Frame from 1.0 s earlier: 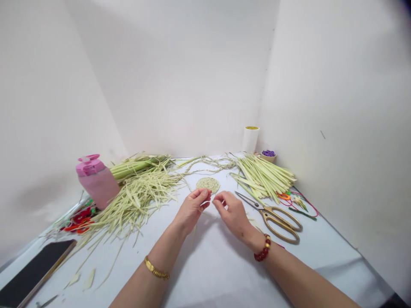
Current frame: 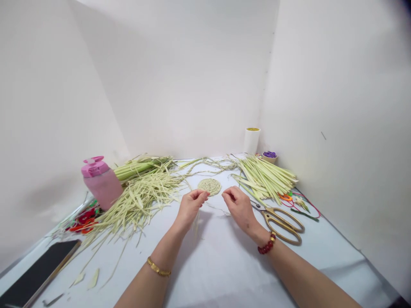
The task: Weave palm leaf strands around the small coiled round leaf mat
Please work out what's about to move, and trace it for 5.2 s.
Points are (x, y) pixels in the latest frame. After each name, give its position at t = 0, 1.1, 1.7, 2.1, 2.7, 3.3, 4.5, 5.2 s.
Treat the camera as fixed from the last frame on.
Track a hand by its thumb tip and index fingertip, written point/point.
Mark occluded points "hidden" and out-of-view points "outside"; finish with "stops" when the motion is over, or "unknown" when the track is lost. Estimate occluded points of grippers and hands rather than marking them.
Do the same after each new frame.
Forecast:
thin pale palm leaf strand: (213, 206) (221, 204) (216, 199) (218, 200) stops
left hand: (209, 193)/(209, 197) (221, 205)/(225, 205) (215, 198)/(215, 201) (217, 200)/(216, 203) (219, 197)/(218, 203) (220, 199)/(219, 201) (220, 198)/(216, 201) (220, 200)/(217, 205)
right hand: (227, 195)/(225, 201) (223, 204)/(225, 208) (220, 200)/(218, 205) (222, 201)/(221, 206) (223, 200)/(220, 203) (221, 199)/(220, 204) (219, 201)/(222, 202) (221, 201)/(223, 201)

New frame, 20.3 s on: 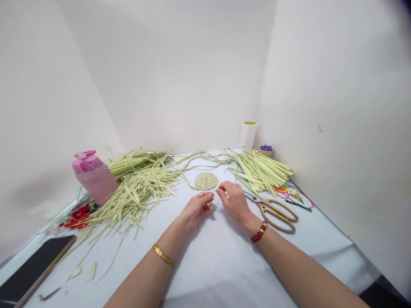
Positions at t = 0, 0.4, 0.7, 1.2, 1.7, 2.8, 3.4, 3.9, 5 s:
left hand: (215, 197)/(212, 196) (212, 194)/(209, 194) (211, 194)/(209, 193) (210, 192)/(206, 192) (208, 192)/(204, 193) (213, 193)/(211, 196) (218, 197)/(217, 198) (213, 193)/(210, 193) (211, 193)/(208, 195)
right hand: (219, 190)/(220, 193) (217, 194)/(216, 198) (215, 196)/(213, 199) (215, 196)/(212, 199) (213, 201)/(212, 206) (219, 191)/(214, 187) (219, 192)/(217, 197) (214, 195)/(215, 197) (217, 200)/(206, 198)

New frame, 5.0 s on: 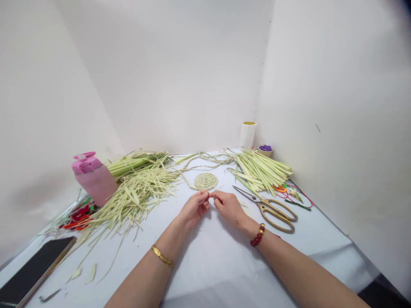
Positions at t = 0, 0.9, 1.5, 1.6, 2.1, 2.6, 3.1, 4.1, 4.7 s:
thin pale palm leaf strand: (209, 196) (210, 205) (213, 209) (212, 209) (211, 205) (207, 194) (202, 187) (207, 203) (200, 201)
left hand: (210, 194)/(208, 196) (210, 190)/(208, 193) (219, 196)/(215, 206) (219, 197)/(214, 205) (215, 194)/(217, 202) (210, 189)/(208, 197) (185, 178)/(185, 185) (217, 200)/(215, 205) (210, 190)/(203, 196)
right hand: (217, 200)/(206, 199) (218, 191)/(214, 186) (220, 192)/(220, 197) (220, 192)/(220, 197) (221, 190)/(219, 194) (221, 188)/(218, 191) (230, 182)/(230, 186) (224, 184)/(228, 195) (228, 179)/(229, 189)

